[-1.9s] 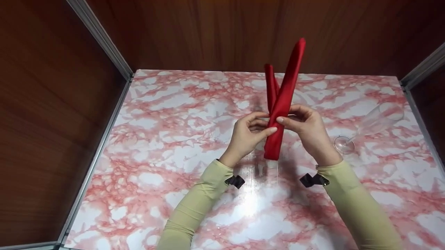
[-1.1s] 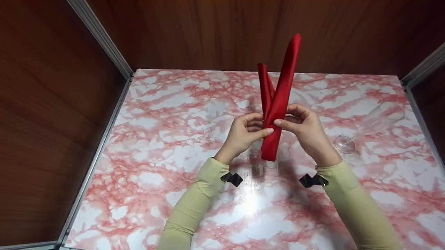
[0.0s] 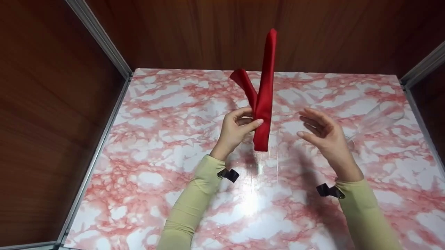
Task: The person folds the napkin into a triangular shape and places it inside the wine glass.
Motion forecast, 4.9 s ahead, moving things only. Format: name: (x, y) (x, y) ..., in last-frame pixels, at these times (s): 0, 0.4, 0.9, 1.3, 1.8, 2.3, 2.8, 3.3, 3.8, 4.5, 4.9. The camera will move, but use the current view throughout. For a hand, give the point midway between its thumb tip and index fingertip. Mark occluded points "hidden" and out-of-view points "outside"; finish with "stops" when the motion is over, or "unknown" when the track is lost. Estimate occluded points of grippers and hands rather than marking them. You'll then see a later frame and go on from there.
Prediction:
red satin napkin: (263, 99) (262, 98) (261, 98) (261, 98) (261, 97) (261, 97) (260, 97) (259, 95) (257, 90) (253, 81) (253, 77)
clear wine glass: (373, 122) (373, 122) (373, 122) (373, 122) (373, 122) (373, 122) (372, 121) (353, 123) (315, 126) (280, 127) (279, 126)
left hand: (263, 115) (263, 113) (262, 114) (262, 113) (262, 113) (262, 112) (262, 112) (260, 111) (259, 108) (254, 99) (255, 95)
right hand: (305, 120) (331, 120) (375, 115) (399, 114) (401, 114) (389, 111) (382, 112) (357, 116) (319, 120) (283, 120) (281, 118)

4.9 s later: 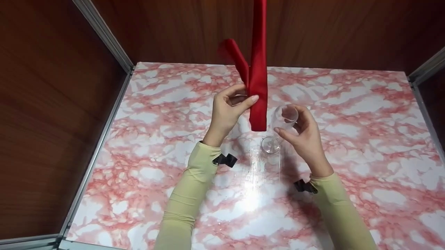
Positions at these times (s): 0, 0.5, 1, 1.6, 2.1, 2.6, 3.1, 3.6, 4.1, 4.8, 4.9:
red satin napkin: (257, 73) (263, 68) (269, 63) (298, 63) (300, 72) (298, 84) (295, 94) (295, 94) (296, 96) (288, 107) (287, 111)
left hand: (258, 91) (263, 87) (268, 83) (294, 81) (293, 90) (291, 99) (289, 107) (287, 100) (286, 97) (280, 91) (280, 91)
right hand: (285, 116) (287, 115) (310, 101) (308, 73) (309, 78) (304, 91) (300, 101) (300, 103) (299, 103) (299, 111) (300, 116)

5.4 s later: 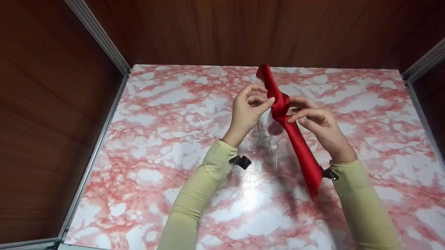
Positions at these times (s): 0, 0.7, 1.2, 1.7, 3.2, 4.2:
red satin napkin: (282, 113) (282, 114) (283, 115) (281, 110) (280, 103) (278, 98)
clear wine glass: (276, 126) (276, 126) (276, 126) (276, 124) (279, 119) (278, 114)
left hand: (273, 94) (273, 100) (276, 106) (274, 105) (282, 102) (283, 95)
right hand: (297, 119) (296, 116) (295, 117) (298, 109) (300, 103) (297, 97)

